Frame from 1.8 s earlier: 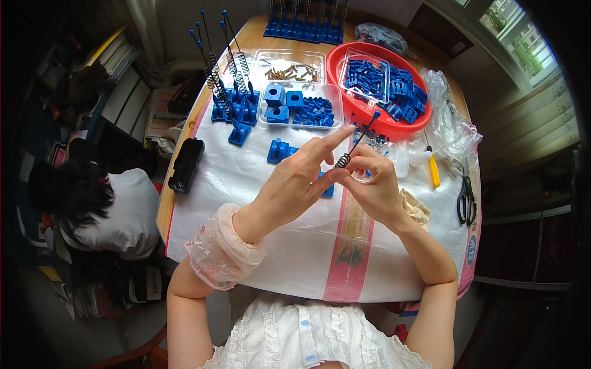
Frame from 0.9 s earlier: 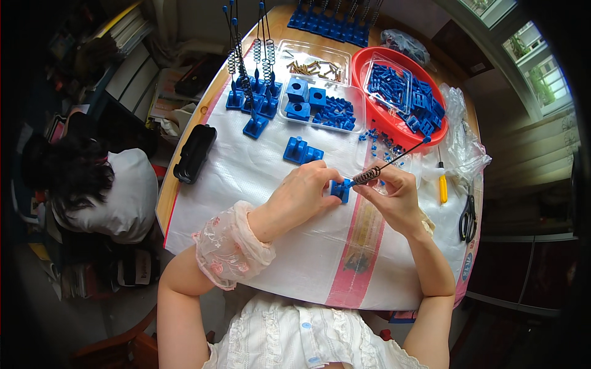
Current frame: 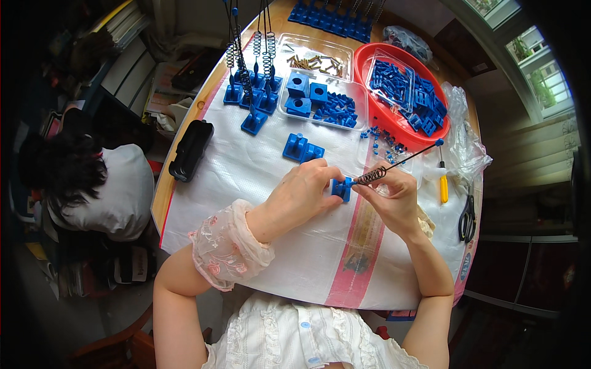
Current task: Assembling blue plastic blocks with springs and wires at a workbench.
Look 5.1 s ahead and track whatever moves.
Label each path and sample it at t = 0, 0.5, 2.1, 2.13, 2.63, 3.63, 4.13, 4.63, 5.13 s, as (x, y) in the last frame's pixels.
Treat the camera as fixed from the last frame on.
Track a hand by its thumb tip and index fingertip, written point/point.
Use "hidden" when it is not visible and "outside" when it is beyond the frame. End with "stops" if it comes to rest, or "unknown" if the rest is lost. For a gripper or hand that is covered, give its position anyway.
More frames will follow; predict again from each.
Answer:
right hand: (356, 190)/(355, 182) (356, 189)/(358, 182) (357, 194)/(365, 190) (357, 193)/(365, 189) (356, 192)/(364, 188) (359, 192)/(360, 184) stops

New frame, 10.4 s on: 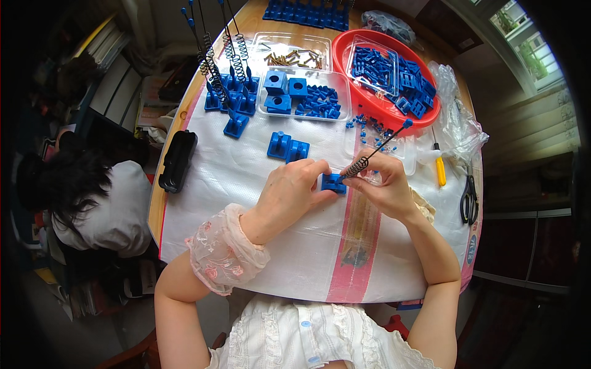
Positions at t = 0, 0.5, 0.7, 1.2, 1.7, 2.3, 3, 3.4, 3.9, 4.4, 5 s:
black spring wire with blue tip: (369, 157) (370, 158) (371, 158) (373, 155) (377, 147) (408, 121) (422, 125) (425, 128) (425, 131) (425, 131) (426, 135)
blue plastic base block with stem: (333, 183) (334, 183) (334, 183) (335, 183) (335, 185) (345, 186) (343, 182) (342, 182) (341, 183) (344, 184) (347, 184)
left hand: (331, 195)/(327, 175) (330, 196)/(327, 175) (330, 195)/(327, 174) (331, 195)/(327, 175) (333, 194)/(326, 175) (346, 202)/(350, 177) (349, 189)/(353, 176) (349, 189)/(353, 176) (348, 188)/(352, 176) (349, 190)/(354, 176) (352, 190)/(359, 175)
right hand: (347, 183)/(349, 175) (347, 183)/(349, 175) (347, 183)/(349, 175) (350, 182)/(346, 174) (351, 180)/(353, 174) (368, 166)/(368, 160) (371, 170)/(369, 159) (369, 172)/(367, 161) (369, 173)/(367, 163) (368, 175)/(368, 164) (369, 177)/(370, 168)

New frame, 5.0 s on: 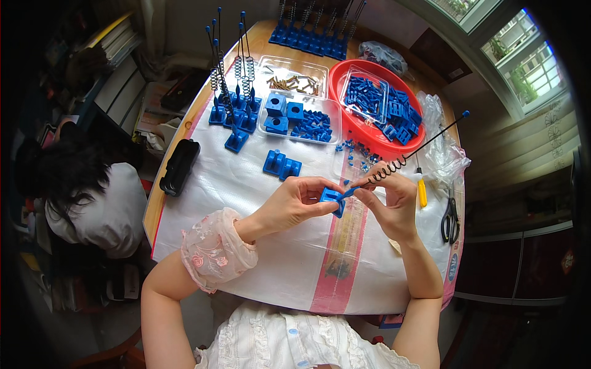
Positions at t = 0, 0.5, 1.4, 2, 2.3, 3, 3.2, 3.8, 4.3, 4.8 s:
black spring wire with blue tip: (406, 158) (409, 162) (406, 159) (405, 155) (411, 162) (405, 171) (405, 175) (412, 195) (415, 206) (413, 189)
blue plastic base block with stem: (333, 200) (334, 201) (335, 200) (336, 203) (334, 199) (334, 199) (332, 202) (324, 194) (324, 190) (325, 197)

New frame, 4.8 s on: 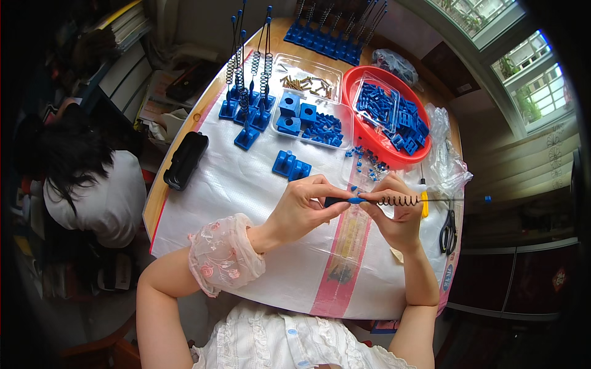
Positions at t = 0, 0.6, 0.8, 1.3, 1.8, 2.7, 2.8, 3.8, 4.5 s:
black spring wire with blue tip: (420, 200) (409, 169) (408, 170) (395, 165) (388, 171) (387, 177) (388, 178) (388, 184) (387, 184)
blue plastic base block with stem: (333, 202) (340, 226) (336, 223) (331, 223) (332, 220) (331, 218) (330, 218) (328, 210) (329, 210)
left hand: (345, 209)/(352, 196) (346, 214)/(353, 218) (345, 208)/(351, 215) (337, 209)/(342, 212) (336, 207)/(341, 211) (336, 211)/(343, 212) (336, 210)/(342, 211) (332, 204)/(340, 206) (333, 204)/(340, 205)
right hand: (359, 205)/(360, 195) (360, 209)/(359, 201) (358, 207)/(356, 198) (350, 206)/(348, 200) stops

